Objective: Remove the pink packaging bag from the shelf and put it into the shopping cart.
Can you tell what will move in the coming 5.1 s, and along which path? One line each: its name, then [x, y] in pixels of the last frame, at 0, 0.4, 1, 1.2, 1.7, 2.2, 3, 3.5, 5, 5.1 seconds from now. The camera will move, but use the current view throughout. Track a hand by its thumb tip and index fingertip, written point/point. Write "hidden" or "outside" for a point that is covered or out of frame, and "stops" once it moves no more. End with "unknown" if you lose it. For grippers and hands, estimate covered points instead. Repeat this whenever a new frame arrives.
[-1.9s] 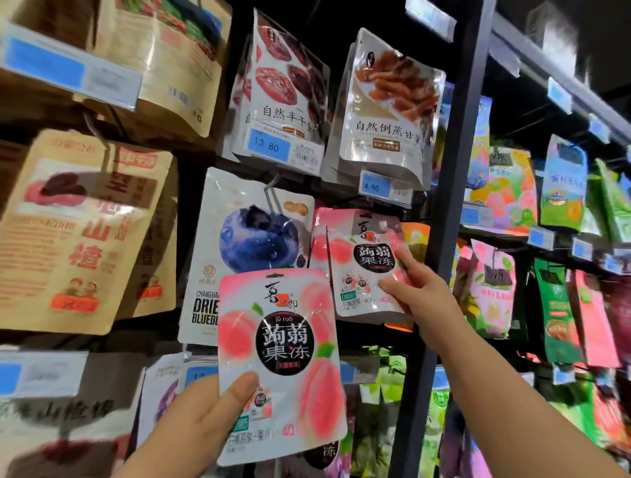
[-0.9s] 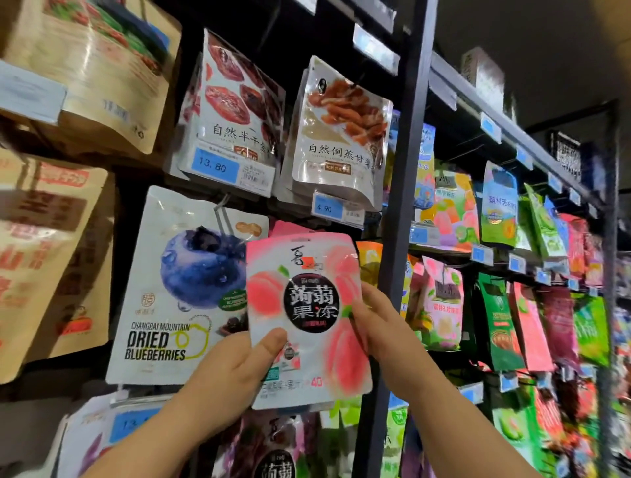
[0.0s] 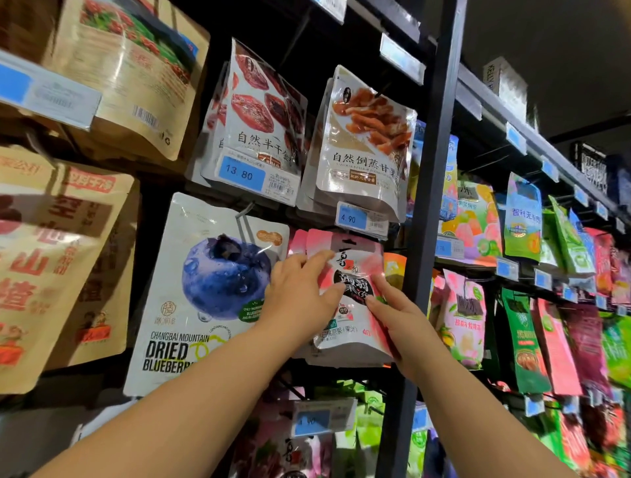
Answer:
left hand: [340, 280]/[330, 243] [341, 261]/[341, 234] [331, 254]/[332, 248] [325, 259]/[331, 240] [328, 271]/[310, 241] [346, 343]/[323, 294] outside unknown
right hand: [363, 299]/[368, 268] [364, 300]/[365, 271] [363, 298]/[366, 275] [352, 290]/[359, 271] [346, 301]/[359, 273] [371, 337]/[367, 311] outside unknown

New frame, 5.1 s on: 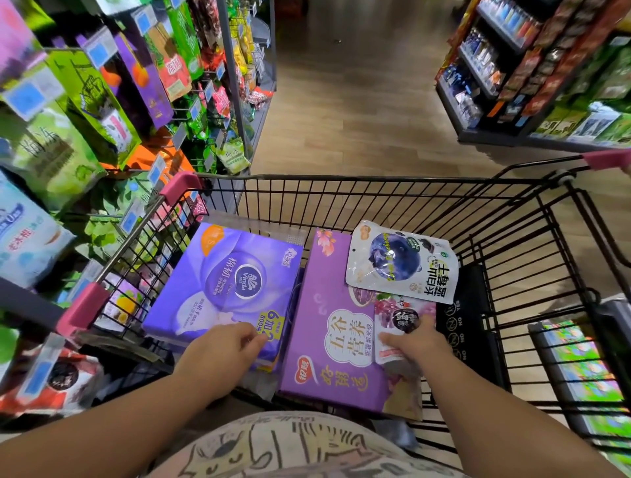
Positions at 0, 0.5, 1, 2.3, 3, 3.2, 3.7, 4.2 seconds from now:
pink grape jelly pouch: [402, 328] [343, 317] [201, 262] hidden hidden hidden hidden hidden
left hand: [266, 329]/[246, 350] [266, 329]/[244, 348] [221, 265]/[235, 271] unknown
right hand: [376, 336]/[421, 322] [330, 327]/[360, 288] [233, 254]/[251, 199] unknown

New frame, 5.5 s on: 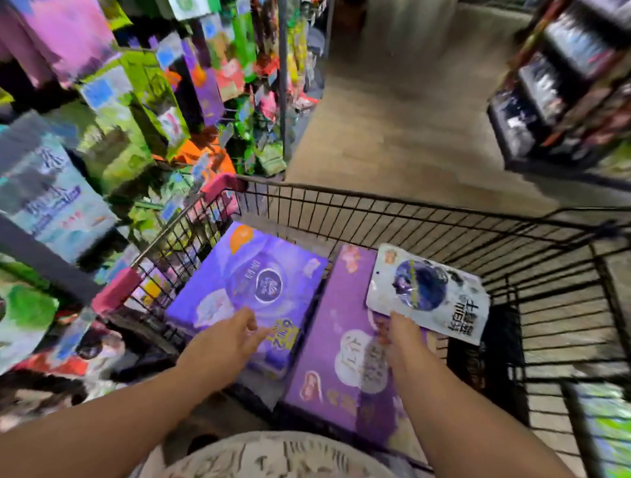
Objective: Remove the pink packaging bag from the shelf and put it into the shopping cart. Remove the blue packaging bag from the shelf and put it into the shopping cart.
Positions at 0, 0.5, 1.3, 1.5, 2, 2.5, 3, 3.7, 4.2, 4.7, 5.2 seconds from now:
white dried blueberry pouch: [427, 292] [435, 291] [345, 298] [328, 321] [273, 331] [165, 186] outside hidden hidden hidden hidden
left hand: [270, 327]/[253, 330] [268, 329]/[248, 339] [278, 330]/[259, 327] [281, 314]/[257, 275] [259, 276]/[252, 285] [75, 175]/[84, 186] outside unknown
right hand: [384, 317]/[382, 316] [428, 308]/[426, 312] [365, 280]/[369, 289] [332, 286]/[336, 292] [278, 289]/[285, 286] [240, 171]/[273, 136] outside unknown

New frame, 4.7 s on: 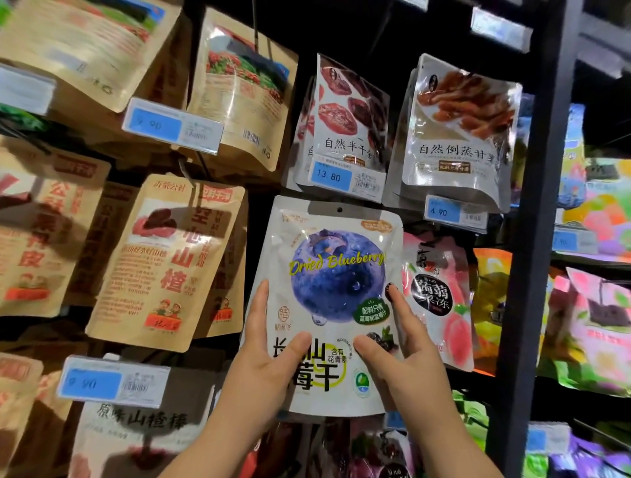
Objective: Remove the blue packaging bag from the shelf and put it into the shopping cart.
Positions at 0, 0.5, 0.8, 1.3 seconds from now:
white dried blueberry pouch: [330, 306] [329, 297] [323, 295] [313, 289]
left hand: [315, 330]/[264, 279] [312, 318]/[267, 262] [302, 316]/[264, 266] [282, 327]/[251, 287]
right hand: [353, 344]/[388, 287] [355, 331]/[387, 276] [343, 326]/[374, 276] [321, 334]/[356, 288]

